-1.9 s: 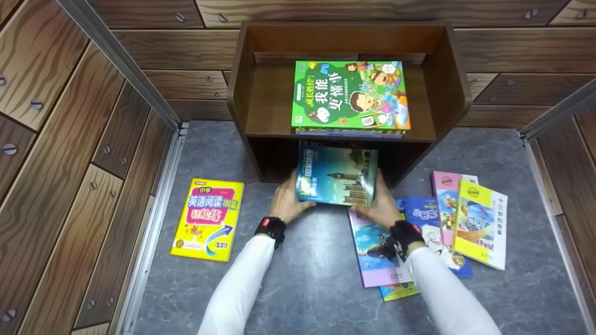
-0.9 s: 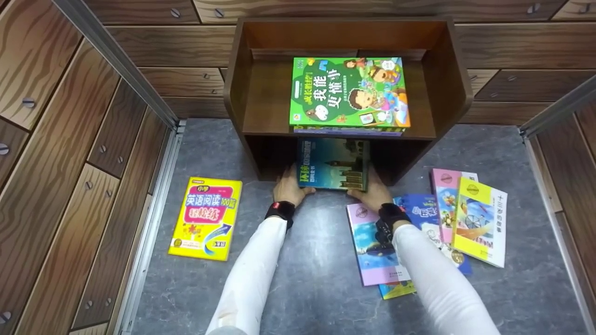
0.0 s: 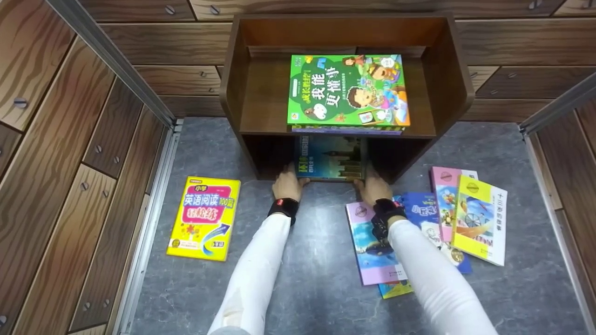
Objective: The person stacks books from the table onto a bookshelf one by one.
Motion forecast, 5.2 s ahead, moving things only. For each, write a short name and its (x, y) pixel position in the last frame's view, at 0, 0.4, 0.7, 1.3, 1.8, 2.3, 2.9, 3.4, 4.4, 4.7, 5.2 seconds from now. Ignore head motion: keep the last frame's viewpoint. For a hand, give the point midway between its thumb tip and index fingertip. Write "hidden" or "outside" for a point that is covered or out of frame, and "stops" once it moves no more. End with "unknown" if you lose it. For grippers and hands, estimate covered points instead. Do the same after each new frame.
teal book with clock tower cover: (332, 154) (332, 152) (331, 152) (331, 152) (333, 167) stops
large yellow English workbook with pink title: (204, 218) (204, 218) (204, 218) (204, 218) (204, 218) (204, 218) (204, 217) (199, 218) (239, 222) (274, 216) (321, 237)
left hand: (310, 177) (311, 177) (310, 177) (310, 177) (300, 185) (259, 204) (238, 217) (234, 219) (255, 229) (288, 231) (333, 254)
right hand: (369, 176) (369, 177) (369, 176) (370, 175) (378, 186) (383, 202) (388, 227) (390, 231) (382, 228) (382, 222) (382, 207)

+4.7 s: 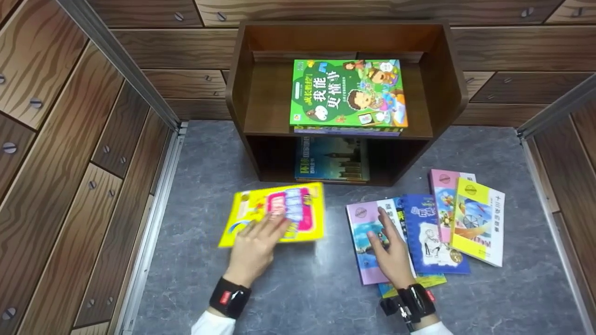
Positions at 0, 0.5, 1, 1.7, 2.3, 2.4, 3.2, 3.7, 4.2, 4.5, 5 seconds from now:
large yellow English workbook with pink title: (276, 215) (322, 236) (341, 246) (339, 232) (346, 204) (346, 203) (333, 201) (329, 201) (337, 200) (341, 199) (352, 180)
left hand: (289, 230) (334, 253) (345, 265) (322, 221) (301, 221) (305, 225) (297, 213) (292, 205) (302, 212) (303, 218) (305, 201)
right hand: (381, 222) (381, 207) (364, 205) (370, 209) (386, 202) (387, 203) (370, 218) (381, 216) (382, 221) (389, 221) (408, 209)

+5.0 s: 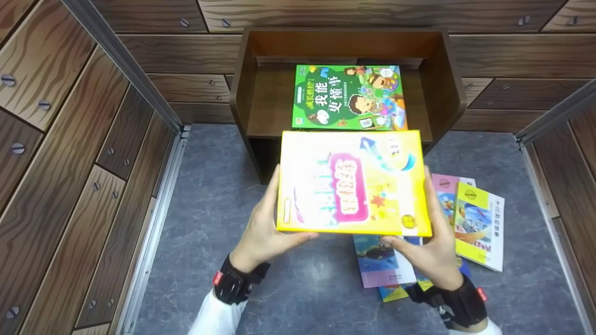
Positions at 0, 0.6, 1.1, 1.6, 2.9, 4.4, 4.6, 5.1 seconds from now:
large yellow English workbook with pink title: (353, 181) (357, 131) (354, 121) (352, 110) (352, 92) stops
left hand: (307, 203) (317, 150) (316, 139) (315, 127) (317, 115) (312, 160) (317, 189) (326, 253)
right hand: (408, 211) (412, 161) (403, 144) (402, 133) (404, 117) (409, 167) (404, 188) (392, 238)

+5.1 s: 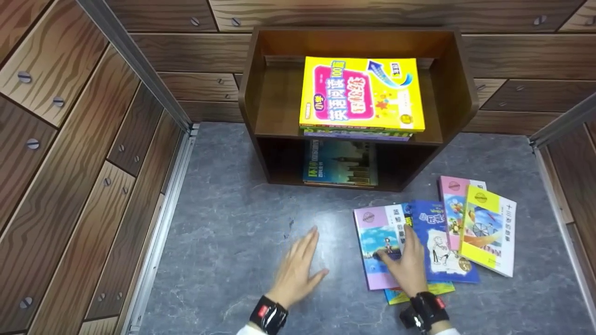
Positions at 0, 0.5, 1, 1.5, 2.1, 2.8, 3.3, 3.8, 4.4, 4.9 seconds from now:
lilac book with blue whale cover: (385, 247) (384, 247) (385, 247) (383, 247) (374, 258) (355, 271) (348, 259) (343, 233) (345, 225) (346, 219)
left hand: (331, 253) (339, 283) (343, 282) (338, 272) (334, 250) (341, 239) (331, 238) (313, 225) (317, 226) (324, 230)
right hand: (398, 240) (398, 246) (398, 241) (396, 241) (398, 238) (371, 246) (376, 237) (391, 234) (383, 232) (378, 232)

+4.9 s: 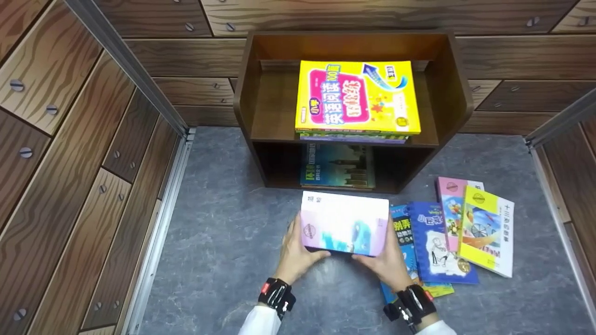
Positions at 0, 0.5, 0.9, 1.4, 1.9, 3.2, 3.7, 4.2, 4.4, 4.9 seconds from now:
lilac book with blue whale cover: (344, 223) (341, 206) (341, 186) (339, 176) (339, 177) (338, 166) stops
left hand: (322, 233) (320, 219) (321, 199) (322, 188) (323, 188) (321, 185) (320, 189) (320, 191) (320, 190) (315, 182)
right hand: (377, 235) (376, 217) (375, 199) (370, 187) (367, 190) (376, 184) (375, 184) (375, 183) (375, 183) (379, 186)

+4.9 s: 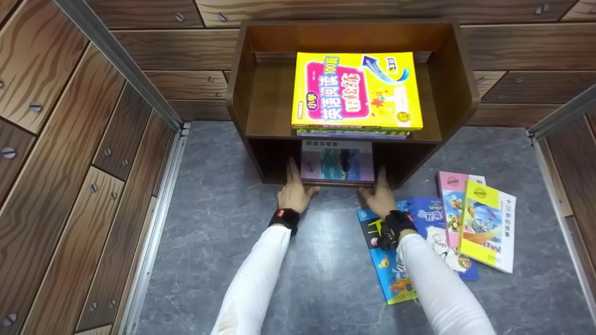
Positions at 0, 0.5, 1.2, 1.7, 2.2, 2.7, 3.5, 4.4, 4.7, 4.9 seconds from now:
yellow and white storybook: (488, 225) (488, 225) (488, 225) (487, 225) (487, 226) (490, 225) (495, 228) (441, 235) (411, 243) (391, 246)
left hand: (313, 177) (305, 201) (300, 243) (294, 253) (293, 251) (292, 251) (292, 250) (298, 245) (310, 239) (319, 232)
right hand: (379, 181) (388, 201) (461, 235) (492, 242) (494, 243) (490, 240) (520, 251) (475, 240) (442, 233) (421, 234)

